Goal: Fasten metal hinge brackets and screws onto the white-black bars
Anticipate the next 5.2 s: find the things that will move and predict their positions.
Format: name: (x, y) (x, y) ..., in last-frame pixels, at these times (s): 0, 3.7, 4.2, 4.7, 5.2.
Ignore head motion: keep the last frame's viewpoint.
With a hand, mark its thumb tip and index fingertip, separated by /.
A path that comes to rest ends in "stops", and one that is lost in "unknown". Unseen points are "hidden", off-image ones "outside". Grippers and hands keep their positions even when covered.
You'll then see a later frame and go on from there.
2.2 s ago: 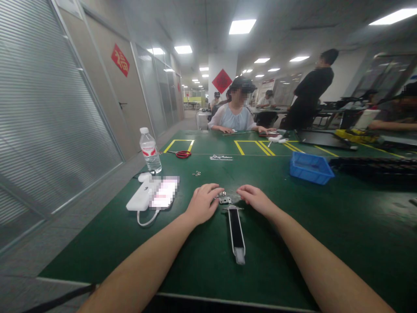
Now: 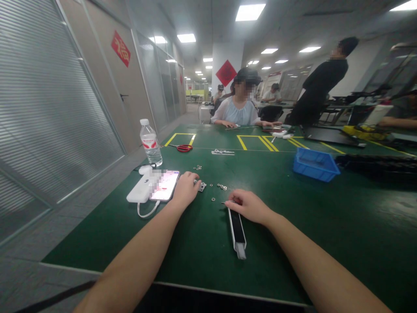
left hand: (200, 181)/(200, 179) (213, 200)/(216, 200) stops

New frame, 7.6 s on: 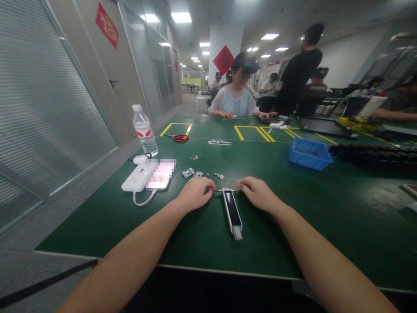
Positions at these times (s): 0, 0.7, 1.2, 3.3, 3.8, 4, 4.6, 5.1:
left hand: (210, 191)/(214, 193) (210, 189)/(213, 189) (214, 191)/(216, 190) (218, 194)/(220, 191) (220, 194)/(218, 193) (219, 194)/(218, 193) (216, 192)/(214, 191) (211, 182)/(211, 175)
right hand: (243, 186)/(238, 190) (235, 189)/(234, 194) (235, 191)/(235, 196) unknown

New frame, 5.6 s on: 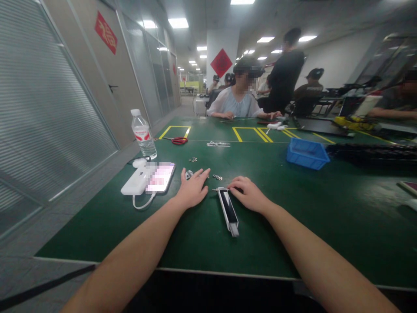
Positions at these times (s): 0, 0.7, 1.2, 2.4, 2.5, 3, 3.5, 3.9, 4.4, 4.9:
left hand: (206, 187)/(212, 171) (208, 189)/(215, 184) (208, 186)/(213, 184) (222, 192)/(224, 188) (222, 193)/(224, 189) (223, 193)/(223, 191) (222, 192)/(223, 191) (223, 192)/(224, 190) (223, 194)/(226, 183) (215, 189)/(218, 189)

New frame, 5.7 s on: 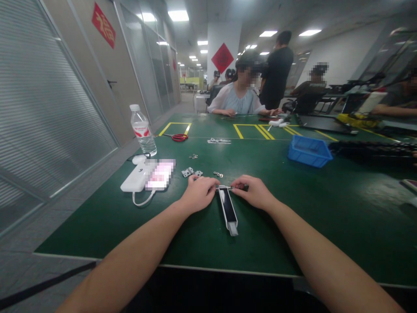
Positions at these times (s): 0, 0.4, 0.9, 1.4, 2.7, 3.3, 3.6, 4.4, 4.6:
left hand: (214, 188)/(220, 187) (215, 190)/(220, 188) (217, 191)/(220, 188) (216, 191)/(220, 189) (217, 191)/(219, 188) (218, 191)/(219, 188) (218, 193)/(219, 184) (209, 184)/(219, 171) (209, 186)/(221, 174)
right hand: (233, 190)/(231, 189) (231, 190)/(229, 189) (229, 190)/(228, 189) (229, 189)/(227, 189) (231, 189)/(230, 190) (230, 188)/(230, 191) (231, 186)/(229, 188) (232, 178)/(222, 175) (232, 178)/(221, 173)

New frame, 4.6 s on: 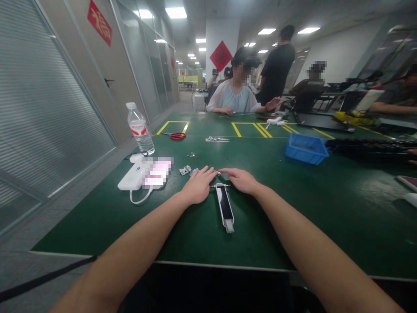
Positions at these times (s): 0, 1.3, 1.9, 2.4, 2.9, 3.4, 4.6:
left hand: (206, 184)/(218, 172) (206, 184)/(217, 173) (206, 183)/(216, 177) (205, 183)/(216, 173) (213, 183)/(215, 179) (218, 183)/(216, 183) (205, 183)/(208, 183)
right hand: (230, 175)/(218, 171) (229, 177)/(221, 174) (228, 180)/(224, 179) (232, 182)/(230, 184) (228, 179)/(227, 181) (220, 181)/(221, 184) (233, 184)/(226, 183)

